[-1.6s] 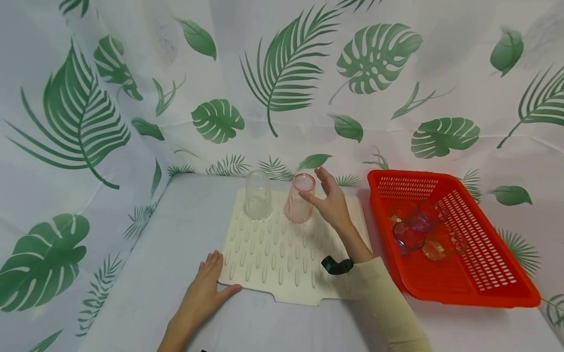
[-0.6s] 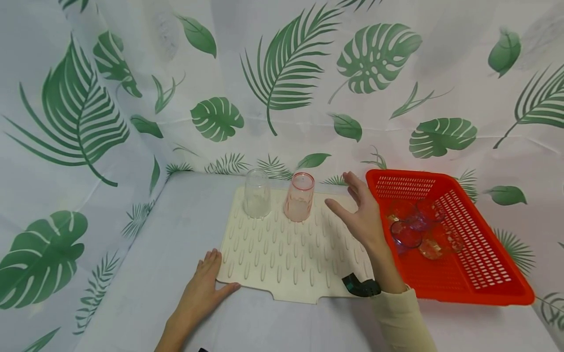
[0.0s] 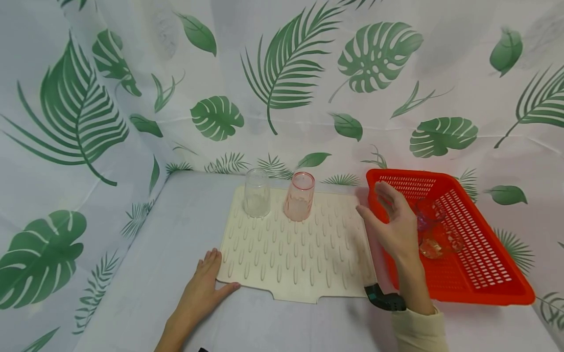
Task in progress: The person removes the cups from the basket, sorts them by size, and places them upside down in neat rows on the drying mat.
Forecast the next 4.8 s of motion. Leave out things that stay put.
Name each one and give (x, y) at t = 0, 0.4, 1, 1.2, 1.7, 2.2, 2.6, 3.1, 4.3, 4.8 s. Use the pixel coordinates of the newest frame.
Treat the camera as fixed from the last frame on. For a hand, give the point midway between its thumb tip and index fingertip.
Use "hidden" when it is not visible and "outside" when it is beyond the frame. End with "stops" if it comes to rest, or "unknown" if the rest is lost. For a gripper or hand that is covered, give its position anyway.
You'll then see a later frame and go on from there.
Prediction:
blue transparent cup: (405, 236) (405, 236) (405, 236) (405, 236) (405, 236) (406, 236) (406, 237) (406, 238) (415, 217) (391, 211)
right hand: (378, 195) (402, 204) (418, 220) (414, 225) (411, 232) (416, 237) (417, 238) (418, 240) (427, 213) (403, 209)

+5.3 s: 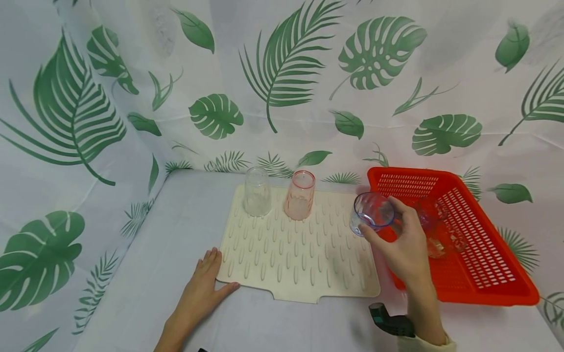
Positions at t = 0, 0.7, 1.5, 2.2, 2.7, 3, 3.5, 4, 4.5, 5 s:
blue transparent cup: (371, 214) (354, 220) (315, 240) (300, 251) (297, 254) (294, 253) (289, 249) (303, 246) (317, 229) (340, 209)
right hand: (384, 213) (366, 219) (327, 240) (311, 250) (308, 252) (300, 256) (299, 259) (321, 247) (337, 230) (360, 208)

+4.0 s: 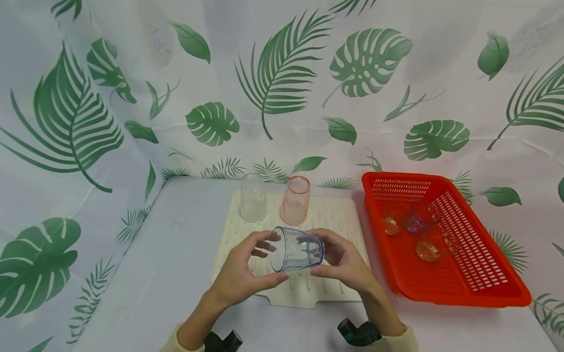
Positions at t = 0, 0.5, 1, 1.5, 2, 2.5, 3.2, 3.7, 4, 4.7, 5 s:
blue transparent cup: (297, 249) (311, 232) (333, 213) (321, 210) (299, 209) (277, 213) (257, 227) (251, 230) stops
left hand: (293, 253) (288, 257) (263, 264) (243, 265) (239, 269) stops
right hand: (315, 250) (331, 233) (353, 211) (342, 206) (320, 203) (297, 208) (272, 221) (264, 223) stops

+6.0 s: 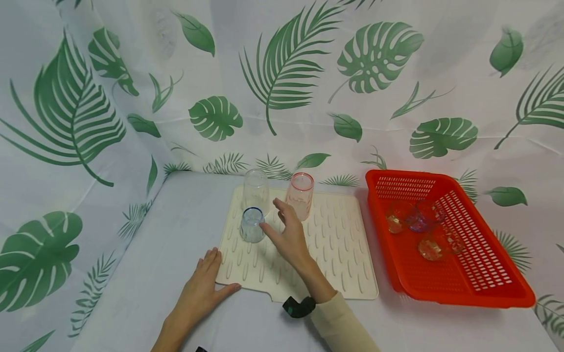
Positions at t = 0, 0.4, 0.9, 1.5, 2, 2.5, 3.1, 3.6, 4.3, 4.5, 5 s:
right hand: (277, 211) (279, 210) (296, 207) (341, 196) (385, 195) (419, 203) (447, 212) (462, 222) (454, 236) (452, 235) (449, 236)

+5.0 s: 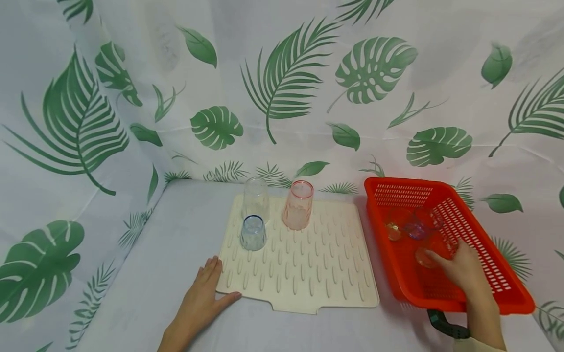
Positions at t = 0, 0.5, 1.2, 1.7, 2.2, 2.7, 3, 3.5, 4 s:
yellow-green transparent cup: (438, 250) (436, 251) (442, 247) (452, 239) (445, 234) (422, 233) (402, 233) (369, 234) (353, 238)
right hand: (447, 242) (445, 245) (456, 241) (466, 231) (459, 222) (430, 219) (410, 221) (376, 228) (360, 232)

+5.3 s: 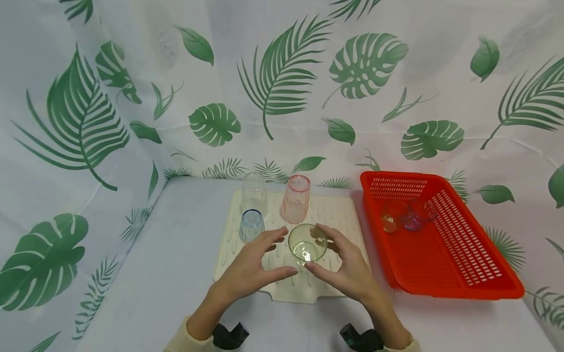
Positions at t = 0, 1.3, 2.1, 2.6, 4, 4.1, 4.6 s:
yellow-green transparent cup: (308, 244) (292, 254) (298, 253) (297, 258) (302, 248) (302, 246) (297, 240)
left hand: (302, 248) (301, 253) (292, 259) (299, 267) (269, 259) (264, 258) (251, 264)
right hand: (320, 245) (297, 262) (319, 250) (320, 250) (316, 243) (315, 240) (310, 229)

